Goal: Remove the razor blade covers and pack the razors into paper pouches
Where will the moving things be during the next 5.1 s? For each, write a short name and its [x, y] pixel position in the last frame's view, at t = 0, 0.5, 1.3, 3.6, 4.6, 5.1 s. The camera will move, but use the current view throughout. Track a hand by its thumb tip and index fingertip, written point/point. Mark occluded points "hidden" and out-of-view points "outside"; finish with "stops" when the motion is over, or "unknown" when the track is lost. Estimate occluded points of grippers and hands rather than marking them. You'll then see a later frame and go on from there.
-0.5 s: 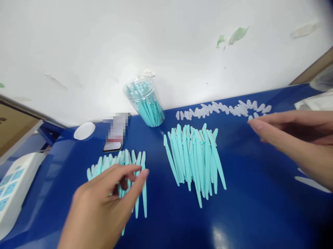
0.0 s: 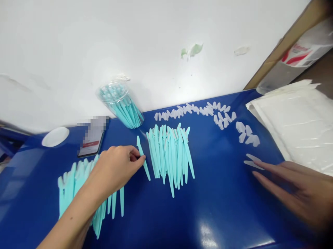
turquoise eyebrow razor: [144, 159] [134, 146] [141, 154] hidden hidden hidden
translucent blade cover: [253, 165] [209, 163] [167, 147] hidden hidden hidden
turquoise eyebrow razor: hidden hidden hidden [128, 139] [140, 155] hidden
translucent blade cover: [254, 158] [254, 158] [254, 158] [169, 130] [161, 152] hidden
left hand: [145, 155]/[138, 163] [137, 153]/[135, 156] [132, 159]/[143, 149] [119, 143]/[124, 140] [132, 163]/[145, 150] unknown

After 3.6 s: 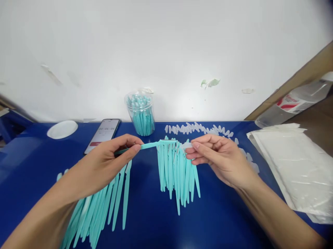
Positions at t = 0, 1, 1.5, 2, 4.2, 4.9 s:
turquoise eyebrow razor: [147, 146] [155, 164] hidden hidden hidden hidden
translucent blade cover: [187, 145] [172, 160] hidden hidden hidden hidden
translucent blade cover: hidden hidden hidden hidden [183, 154] [180, 163]
left hand: [141, 148]/[141, 146] [145, 170]/[158, 159] unknown
right hand: [193, 144]/[191, 146] [179, 161]/[178, 164] [190, 146]/[187, 145] [218, 136]/[223, 143] [186, 150]/[185, 151] [181, 156]/[187, 166]

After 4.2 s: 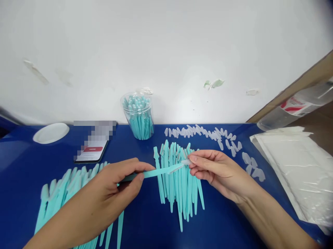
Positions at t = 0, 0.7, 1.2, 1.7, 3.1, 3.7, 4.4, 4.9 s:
turquoise eyebrow razor: hidden [161, 179] [112, 167] hidden hidden hidden hidden hidden
translucent blade cover: [185, 163] [182, 174] [139, 151] hidden hidden hidden hidden hidden
turquoise eyebrow razor: hidden hidden hidden hidden [152, 165] [160, 178] hidden hidden
translucent blade cover: hidden hidden hidden hidden [192, 179] [182, 177] hidden hidden
right hand: [189, 159]/[188, 159] [184, 167]/[190, 176] [193, 155]/[191, 162] unknown

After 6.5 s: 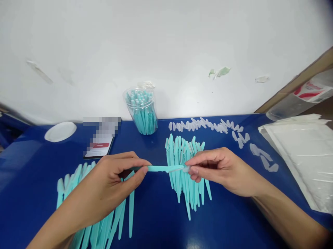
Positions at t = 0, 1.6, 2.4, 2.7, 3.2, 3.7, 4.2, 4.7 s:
turquoise eyebrow razor: hidden [170, 163] [170, 163] [165, 159] [157, 148] [153, 164] [158, 170] [157, 170]
translucent blade cover: hidden [266, 163] [247, 166] [210, 154] [194, 150] [182, 160] [178, 168] [183, 165]
left hand: [148, 171]/[150, 172] [175, 174]/[161, 183] [172, 159]/[162, 167] [164, 153]/[157, 158] [158, 153]/[160, 149] [153, 168]/[164, 155] [159, 175]/[166, 167] [155, 175]/[163, 172]
right hand: [192, 172]/[184, 167] [266, 168]/[273, 168] [246, 167]/[241, 167] [215, 151]/[210, 148] [200, 144]/[198, 148] [187, 155]/[186, 159] [184, 164]/[183, 170] [187, 162]/[187, 168]

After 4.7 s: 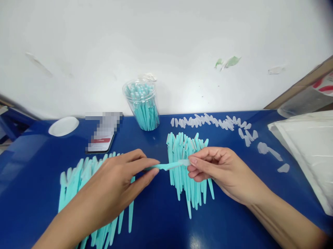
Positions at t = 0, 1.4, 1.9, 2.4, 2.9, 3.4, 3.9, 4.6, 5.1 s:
turquoise eyebrow razor: [156, 167] [106, 182] hidden hidden hidden hidden hidden hidden hidden
translucent blade cover: [184, 163] [124, 164] hidden hidden hidden hidden hidden hidden hidden
turquoise eyebrow razor: hidden hidden hidden hidden [169, 166] [140, 143] [155, 156] [153, 156] [162, 164]
translucent blade cover: [172, 122] [172, 122] [172, 122] [172, 122] [174, 123] [176, 128] [188, 146] [187, 148] [183, 155]
left hand: [155, 171]/[163, 169] [107, 183]/[104, 178] [120, 180]/[109, 188] [170, 161]/[158, 170] [170, 163]/[165, 171] [137, 144]/[139, 142] [152, 156]/[155, 154] [153, 159]/[154, 153] [165, 165]/[169, 157]
right hand: [188, 160]/[188, 166] [215, 140]/[210, 143] unknown

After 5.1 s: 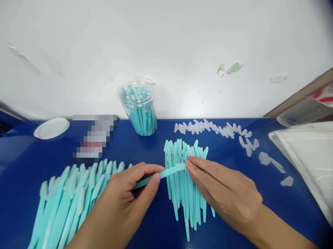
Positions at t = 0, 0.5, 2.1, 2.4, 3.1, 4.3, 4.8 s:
turquoise eyebrow razor: hidden hidden hidden hidden [167, 182] [148, 172] [153, 184]
translucent blade cover: [176, 127] [176, 127] [176, 127] [176, 127] hidden [183, 163] [176, 180]
right hand: [198, 172]/[187, 166] [203, 170]/[191, 159] unknown

